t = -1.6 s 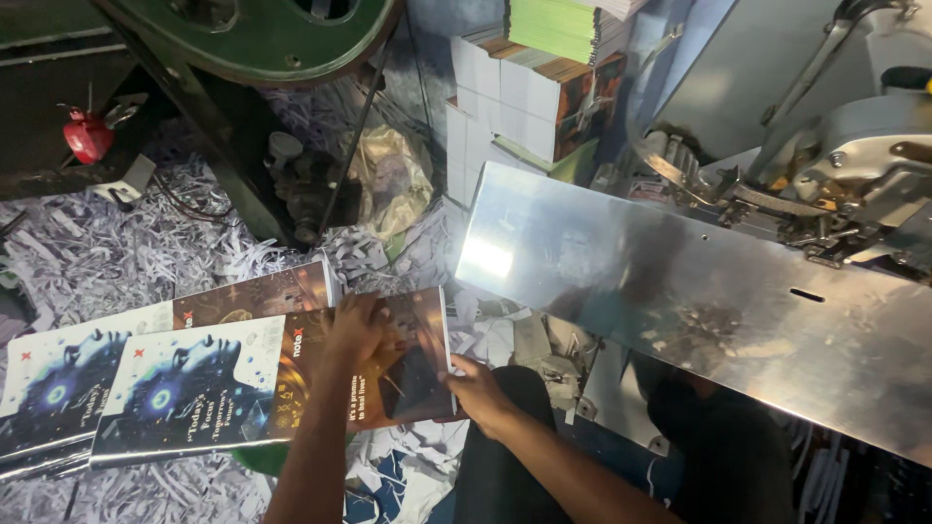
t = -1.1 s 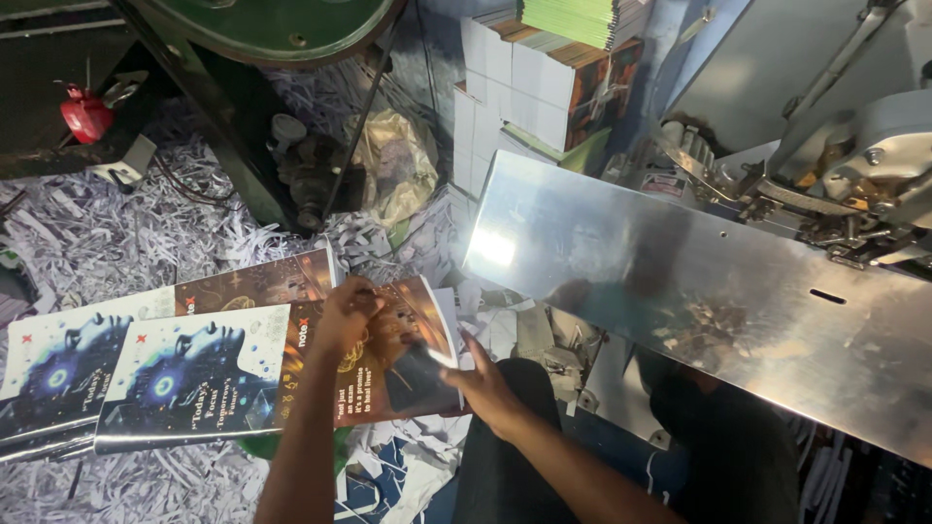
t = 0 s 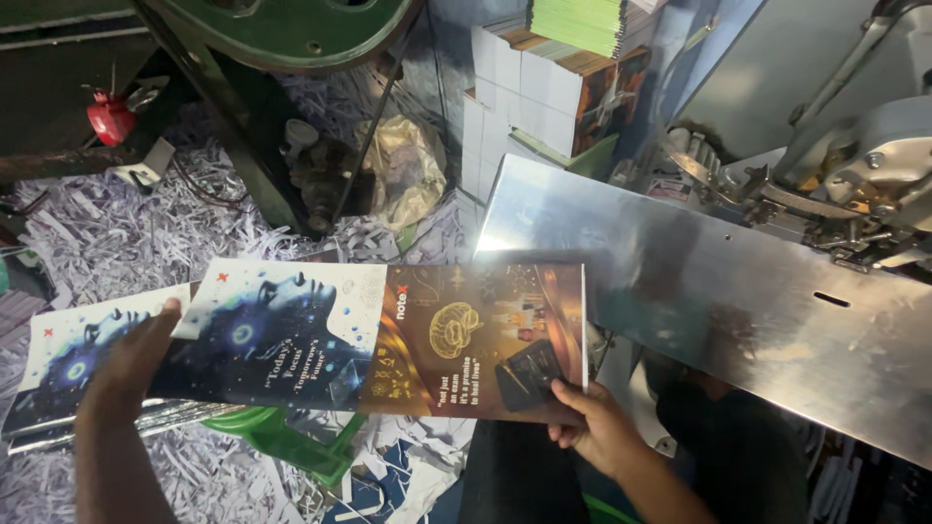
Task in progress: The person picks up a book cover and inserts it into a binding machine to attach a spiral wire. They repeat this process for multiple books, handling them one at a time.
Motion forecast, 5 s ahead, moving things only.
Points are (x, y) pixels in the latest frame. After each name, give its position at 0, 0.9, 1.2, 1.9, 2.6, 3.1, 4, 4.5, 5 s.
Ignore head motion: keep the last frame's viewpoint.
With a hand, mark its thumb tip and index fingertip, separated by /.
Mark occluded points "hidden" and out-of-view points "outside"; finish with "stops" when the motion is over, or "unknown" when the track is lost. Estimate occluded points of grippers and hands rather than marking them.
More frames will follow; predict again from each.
long booklet with glossy blue and brown cover: (376, 339) (372, 328) (361, 348) (373, 192) (448, 187) (486, 225) (575, 254) (603, 266) (622, 279)
left hand: (172, 314)/(166, 310) (117, 297)/(116, 272) (76, 288)/(81, 265) (108, 77)/(104, 50) (280, 59)/(287, 43) (356, 127)/(362, 113) (429, 143)/(436, 128) (450, 152)/(459, 136) (467, 161)/(474, 145)
right hand: (560, 383)/(548, 392) (638, 353)/(621, 359) (632, 379)/(607, 372) (644, 280)/(637, 268) (656, 231)/(643, 239) (694, 258)/(703, 282) (820, 294)/(813, 326) (858, 318)/(906, 314) (880, 342)/(928, 291)

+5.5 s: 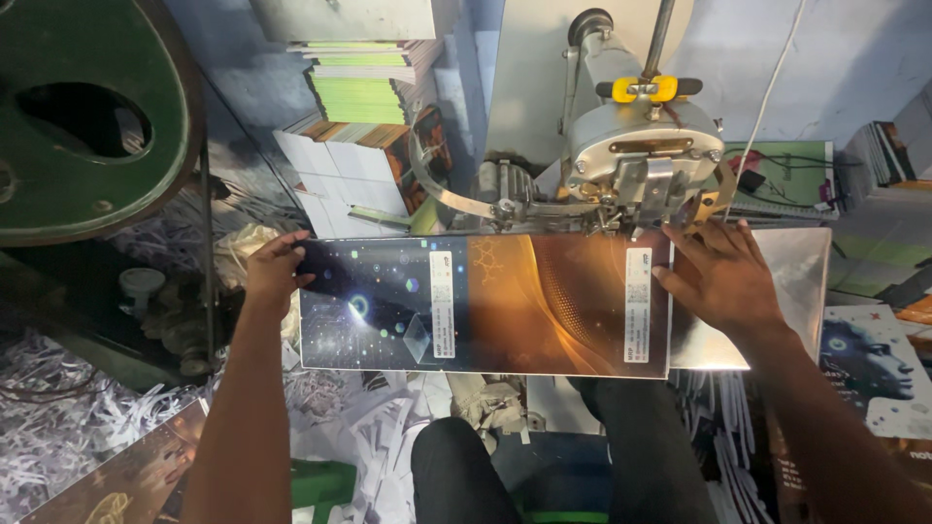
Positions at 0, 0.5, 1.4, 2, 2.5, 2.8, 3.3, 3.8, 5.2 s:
long booklet with glossy blue and brown cover: (472, 306) (509, 306) (538, 305) (591, 304) (597, 301) (640, 302) (666, 301) (690, 300) (788, 300)
left hand: (303, 253)/(305, 236) (336, 255)/(333, 241) (358, 254)/(352, 237) (405, 253)/(400, 235) (412, 252)/(394, 235) (438, 268)/(441, 255) (459, 277)/(469, 259) (491, 285)/(494, 256) (574, 296)/(577, 251)
right hand: (658, 278)/(669, 226) (701, 276)/(712, 225) (737, 282)/(749, 226) (788, 267)/(805, 224) (793, 262)/(805, 231) (686, 254)/(697, 231) (654, 261)/(665, 221) (642, 265)/(648, 223) (656, 269)/(662, 224)

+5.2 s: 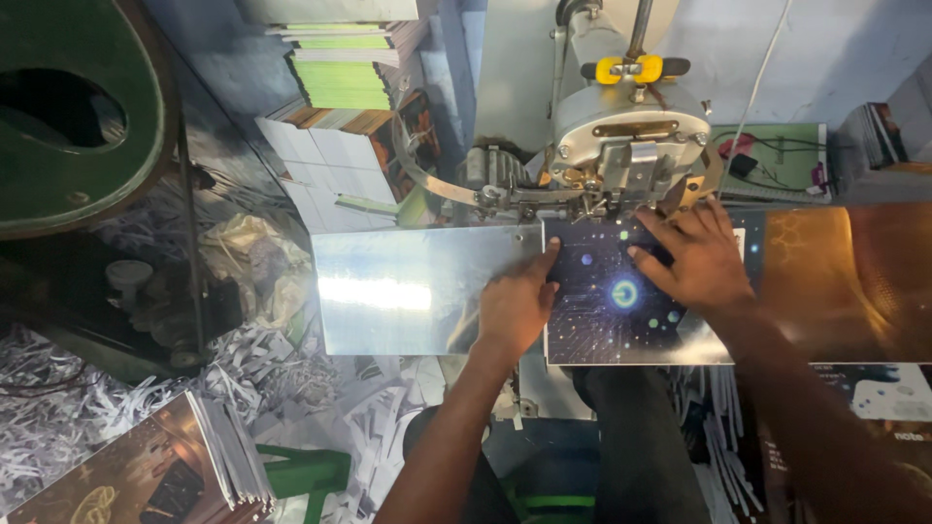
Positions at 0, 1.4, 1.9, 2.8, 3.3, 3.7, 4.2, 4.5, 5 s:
long booklet with glossy blue and brown cover: (763, 287) (798, 288) (799, 285) (797, 285) (803, 286) (878, 294) outside outside (904, 418)
left hand: (552, 285)/(555, 240) (561, 303)/(578, 260) (561, 305)/(577, 261) (561, 304)/(577, 260) (561, 312)/(577, 266) (565, 314)/(578, 266) (572, 318)/(584, 266) stops
right hand: (633, 256)/(639, 211) (685, 252)/(681, 210) (682, 254)/(671, 217) (681, 253)/(670, 216) (800, 264)/(776, 204) (888, 268)/(890, 223) outside outside (848, 405)/(843, 386)

